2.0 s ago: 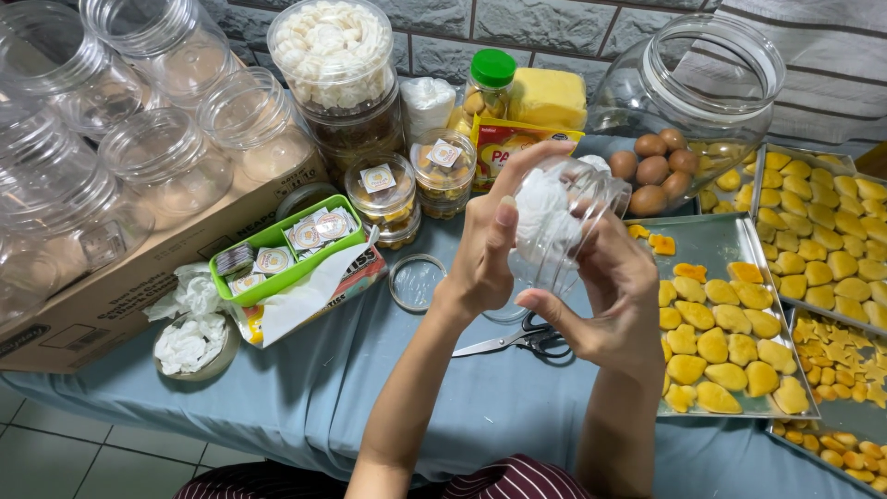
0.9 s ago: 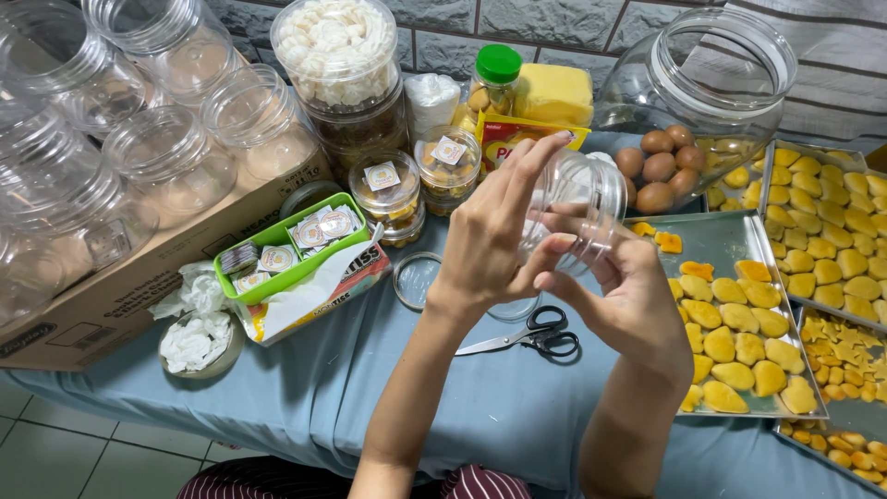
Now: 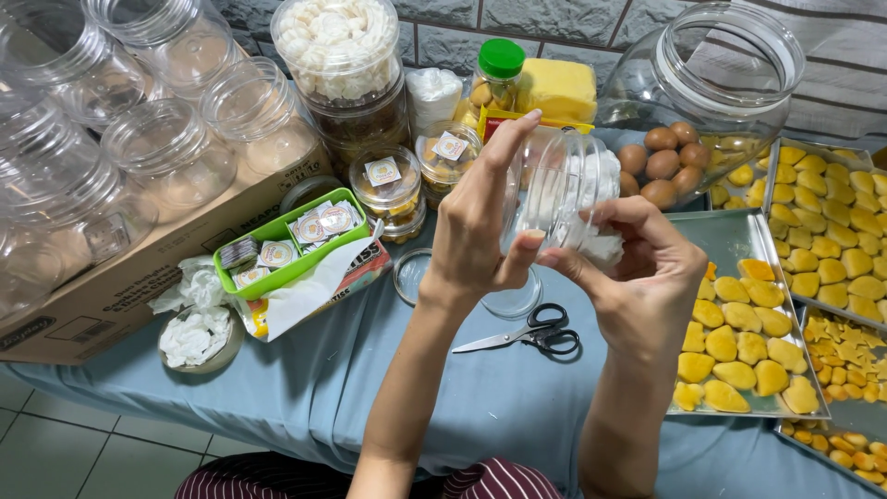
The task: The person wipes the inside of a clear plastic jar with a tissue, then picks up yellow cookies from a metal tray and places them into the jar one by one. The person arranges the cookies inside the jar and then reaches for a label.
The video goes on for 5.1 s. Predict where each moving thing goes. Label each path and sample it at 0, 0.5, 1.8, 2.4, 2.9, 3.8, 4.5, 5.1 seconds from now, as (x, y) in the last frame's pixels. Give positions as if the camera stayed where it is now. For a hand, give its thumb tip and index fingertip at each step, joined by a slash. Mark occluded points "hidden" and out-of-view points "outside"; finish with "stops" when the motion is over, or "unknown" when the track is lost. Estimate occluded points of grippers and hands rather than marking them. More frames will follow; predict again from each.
small clear plastic jar: (557, 191) (553, 192) (564, 217) (470, 175) (541, 210) (601, 304) (594, 300) (569, 276)
crumpled white tissue: (588, 201) (589, 201) (585, 189) (540, 213) (526, 206) (502, 193) stops
left hand: (538, 240)/(527, 126) (534, 235)/(518, 128) (568, 216)/(559, 144) (442, 161)/(454, 89) (543, 202)/(550, 138) (572, 261)/(615, 259) (560, 254)/(620, 251) (540, 249)/(600, 240)
right hand: (539, 251)/(586, 218) (543, 249)/(582, 236) (521, 266)/(526, 241) (513, 243)/(529, 220) (613, 218)/(631, 184) (623, 234)/(649, 214) (638, 235)/(642, 219) (627, 242)/(638, 224)

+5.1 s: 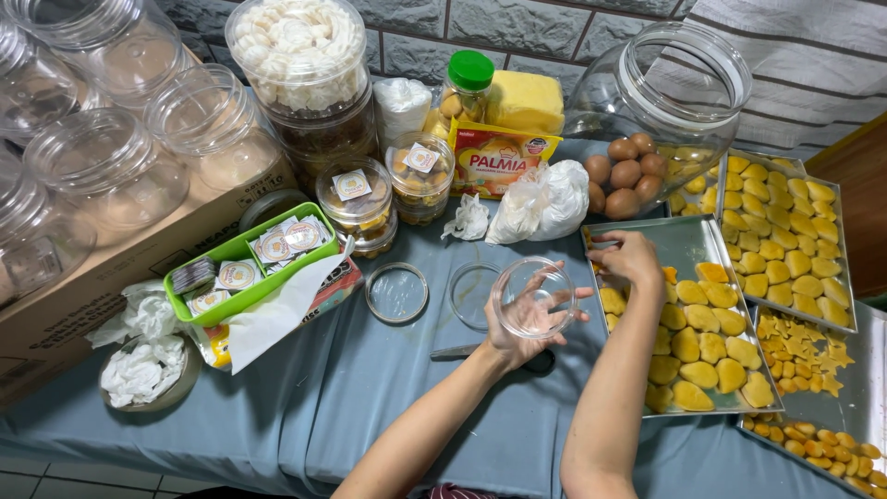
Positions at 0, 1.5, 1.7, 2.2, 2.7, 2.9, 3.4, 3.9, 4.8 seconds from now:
small orange-glazed cookie: hidden (524, 323) (526, 322) (528, 322) (522, 320) (521, 321) (516, 314) (516, 311) (517, 287)
orange-glazed cookie: hidden hidden hidden (536, 285) (544, 308) (544, 310) (539, 309) (538, 313) (542, 302)
left hand: (504, 274)/(563, 262) (490, 274)/(534, 275) (489, 273)/(533, 268) (488, 268)/(529, 265) stops
right hand: (588, 260)/(598, 242) (517, 310)/(510, 303) (519, 312)/(511, 301) (529, 298)/(522, 277) (539, 306)/(531, 298) (538, 306)/(530, 297) (566, 268)/(561, 270) (584, 241)/(592, 229) (517, 277)/(516, 271)

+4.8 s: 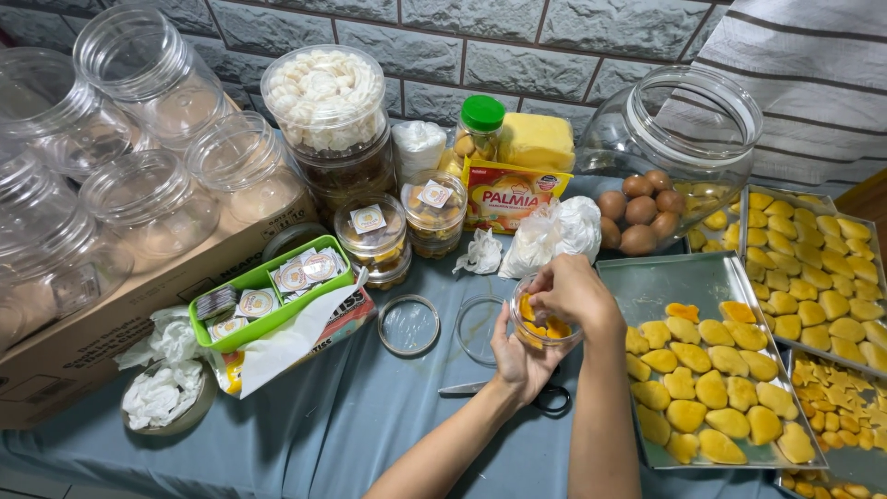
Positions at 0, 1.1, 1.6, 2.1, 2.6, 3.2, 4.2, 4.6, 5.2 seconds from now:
small clear plastic jar: (546, 315) (548, 304) (553, 304) (554, 298) (553, 304) (550, 303) (563, 306) stops
orange-glazed cookie: (554, 328) (559, 317) (563, 318) (563, 311) (564, 318) (563, 316) (575, 319) stops
orange-glazed cookie: (682, 312) hidden (617, 295) (610, 277) (542, 292) (537, 293) (542, 290) (538, 290) (539, 298)
orange-glazed oval cookie: (736, 312) (736, 312) (736, 312) (736, 312) (736, 312) (736, 312) (690, 290) (674, 283) (621, 286)
left hand: (501, 300)/(541, 289) (495, 290)/(526, 279) (500, 286)/(536, 281) (506, 289)/(544, 280) (510, 290)/(546, 280) (508, 290)/(547, 281) (524, 296)/(554, 290) (519, 296)/(545, 291) (518, 293)/(531, 273)
right hand: (533, 305)/(532, 300) (656, 304)/(676, 290) (613, 308)/(622, 290) (610, 291)/(614, 268) (546, 308)/(545, 296) (549, 301)/(547, 298) (680, 260)/(701, 258) (655, 275)/(678, 277) (613, 293)/(623, 283)

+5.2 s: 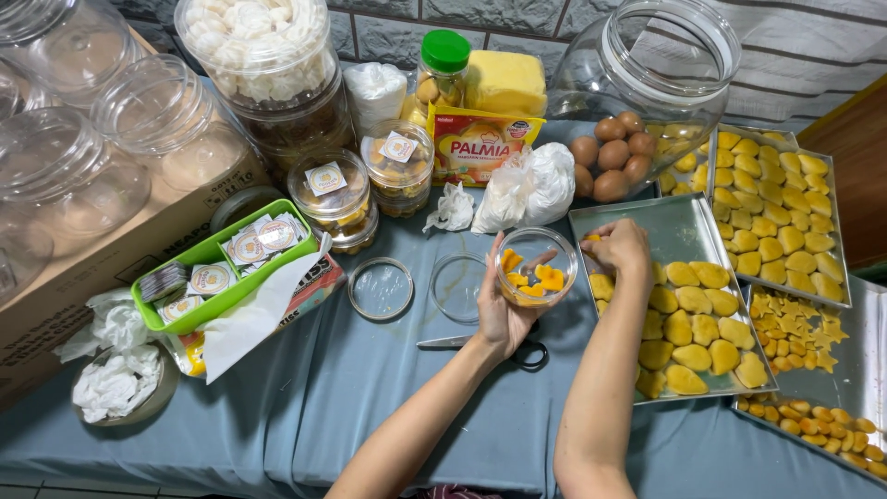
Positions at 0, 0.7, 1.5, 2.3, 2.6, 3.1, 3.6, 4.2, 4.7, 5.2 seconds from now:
orange-glazed oval cookie: (593, 238) (524, 244) (536, 255) (547, 254) (546, 254) (545, 253) hidden hidden (550, 254) (556, 256)
yellow cookie: (625, 278) (625, 278) (625, 278) (625, 278) (617, 273) (614, 271) (534, 253) (535, 260) (532, 264) (529, 267)
left hand: (489, 255)/(502, 232) (499, 259)/(496, 236) (507, 257)/(496, 235) (514, 261)/(501, 238) (512, 258)/(500, 236) (513, 261)/(500, 233) (527, 270)/(503, 237) (529, 270)/(504, 239) (527, 271)/(504, 241) (512, 267)/(508, 240)
right hand: (585, 245)/(594, 234) (527, 238)/(531, 227) (523, 233)/(517, 229) (626, 259)/(627, 249) (610, 277)/(611, 253) (612, 270)/(613, 247) (532, 248)/(528, 237) (535, 263)/(536, 244) (586, 239)/(581, 227) (594, 279)/(592, 246)

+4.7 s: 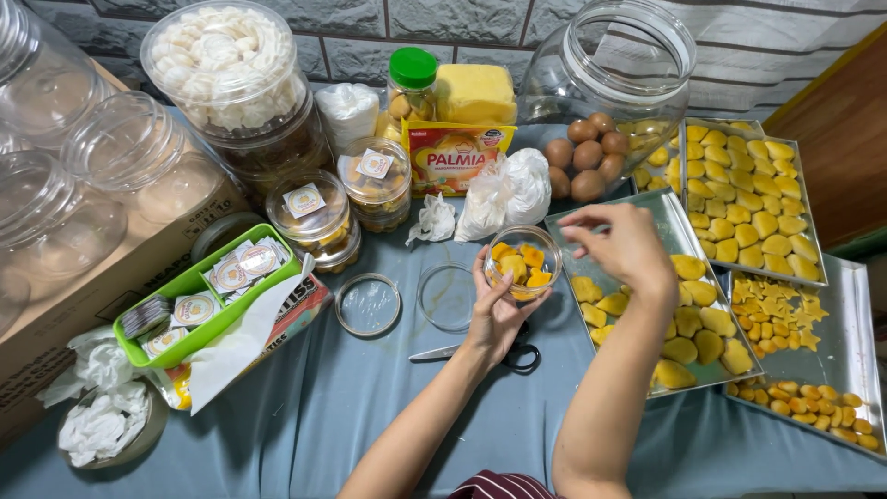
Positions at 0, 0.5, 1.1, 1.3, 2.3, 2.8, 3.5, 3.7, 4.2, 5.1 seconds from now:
yellow cookie: hidden hidden (580, 262) (582, 262) (575, 259) (573, 257) (592, 214) (533, 243) (513, 256) (503, 262)
left hand: (511, 274)/(488, 246) (497, 270)/(492, 245) (494, 266)/(499, 240) (524, 278)/(486, 242) (509, 271)/(484, 242) (489, 263)/(486, 242) (536, 285)/(491, 237) (537, 290)/(499, 236) stops
right hand: (567, 238)/(561, 226) (580, 276)/(576, 244) (579, 261)/(584, 239) (578, 239)/(570, 223) (530, 231)/(521, 224) (573, 273)/(581, 256) (584, 218)/(594, 201) (531, 251)/(533, 224) (514, 260)/(511, 241) (573, 288)/(567, 267)

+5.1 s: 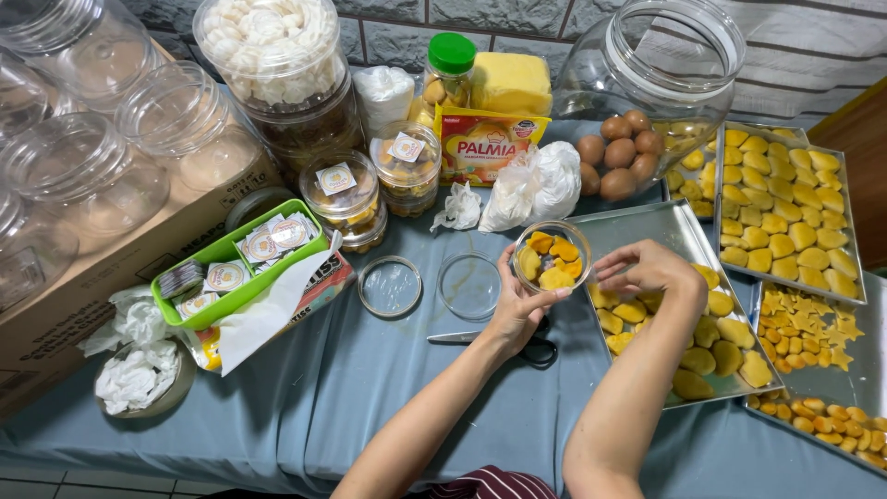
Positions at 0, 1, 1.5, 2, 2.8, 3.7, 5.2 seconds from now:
small clear plastic jar: (550, 258) (560, 264) (554, 264) (558, 267) (558, 264) (561, 267) (564, 283)
yellow cookie: (604, 292) (567, 254) (541, 254) (549, 253) (577, 270) (579, 268) hidden
yellow cookie: hidden hidden hidden hidden (663, 306) (663, 306) (561, 266)
left hand: (565, 295)/(519, 244) (568, 294)/(531, 244) (569, 295)/(541, 248) (538, 266)/(533, 248) (534, 270)/(530, 255) (541, 271)/(532, 250) (515, 256)/(537, 260)
right hand: (599, 293)/(595, 271) (568, 263)/(571, 242) (540, 261)/(547, 245) (553, 261)/(552, 244) (644, 266)/(656, 255) (648, 291)/(639, 283) (599, 290)/(573, 269)

